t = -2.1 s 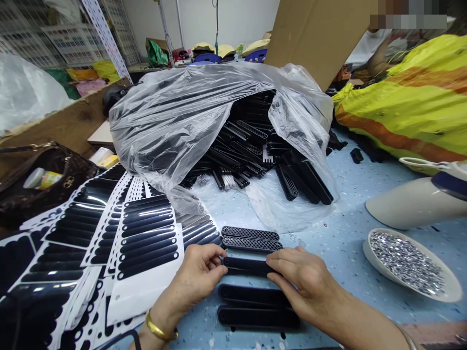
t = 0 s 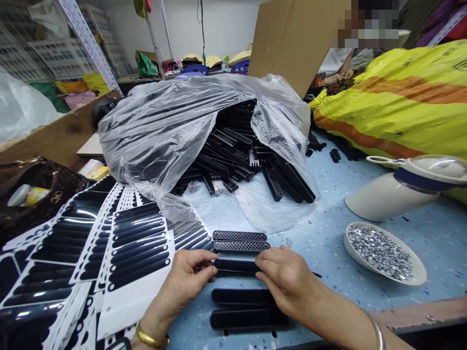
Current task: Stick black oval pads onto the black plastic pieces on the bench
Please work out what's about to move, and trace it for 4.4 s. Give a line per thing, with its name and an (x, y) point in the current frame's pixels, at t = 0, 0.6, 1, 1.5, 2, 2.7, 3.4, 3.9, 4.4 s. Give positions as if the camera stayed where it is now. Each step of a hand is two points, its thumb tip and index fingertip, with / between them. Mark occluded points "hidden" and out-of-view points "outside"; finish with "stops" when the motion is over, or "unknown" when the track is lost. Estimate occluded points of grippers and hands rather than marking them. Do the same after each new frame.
black oblong plastic piece: (242, 269) (242, 269) (242, 269) (241, 271) (241, 272) (240, 272) (243, 272) (253, 275) (244, 270)
black oval adhesive pad: (241, 265) (241, 266) (241, 266) (241, 267) (241, 268) (240, 268) (243, 268) (254, 272) (245, 268)
thin metal pick tool: (316, 274) (316, 274) (317, 275) (317, 275) hidden hidden hidden (301, 268) (306, 287)
left hand: (216, 269)/(223, 262) (215, 258)/(213, 258) (216, 251)/(214, 269) (221, 259)/(222, 271) (222, 260)/(223, 272) (221, 261)/(224, 271) (218, 257)/(222, 261) (261, 277)/(270, 276) (262, 274)/(268, 279)
right hand: (263, 266)/(259, 281) (263, 267)/(259, 281) (262, 268)/(257, 279) (261, 267)/(257, 277) (262, 271)/(251, 268) (265, 271)/(254, 266) (284, 278)/(279, 276) (311, 274)/(308, 278) (323, 293)/(305, 275)

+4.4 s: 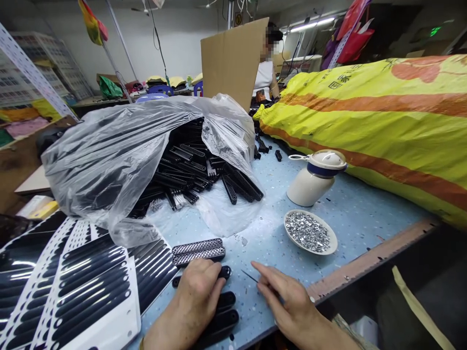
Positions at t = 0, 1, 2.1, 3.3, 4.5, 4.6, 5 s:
thin metal pick tool: (252, 278) (237, 272) (236, 267) (234, 271) (353, 292) (369, 294) (280, 269)
left hand: (218, 276)/(224, 280) (217, 277)/(223, 285) (219, 277)/(225, 282) (219, 275)/(225, 281) (220, 274)/(227, 270) stops
right hand: (264, 279)/(251, 267) (239, 266)/(233, 281) (232, 264)/(239, 275) (228, 270)/(229, 277) (363, 308)/(341, 297) (363, 298)/(364, 307) (289, 277)/(281, 267)

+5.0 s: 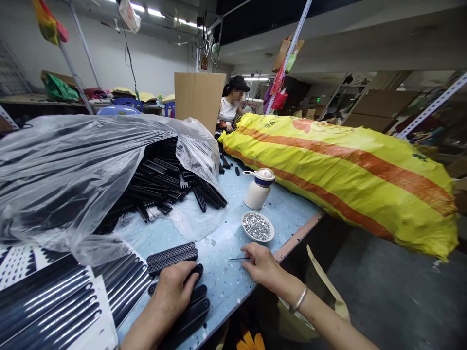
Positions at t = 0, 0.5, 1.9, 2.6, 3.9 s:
thin metal pick tool: (239, 259) (225, 240) stops
left hand: (192, 272)/(200, 269) (192, 273)/(199, 269) (191, 276)/(199, 277) (187, 282)/(196, 251) (184, 274)/(195, 253)
right hand: (246, 263)/(240, 258) (281, 255)/(282, 263) (201, 266)/(204, 271) (203, 265)/(207, 270) (189, 264)/(197, 270)

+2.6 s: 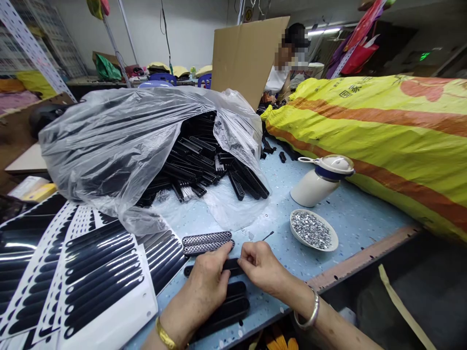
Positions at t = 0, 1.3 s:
right hand: (241, 261)/(246, 268) (225, 255)/(233, 262)

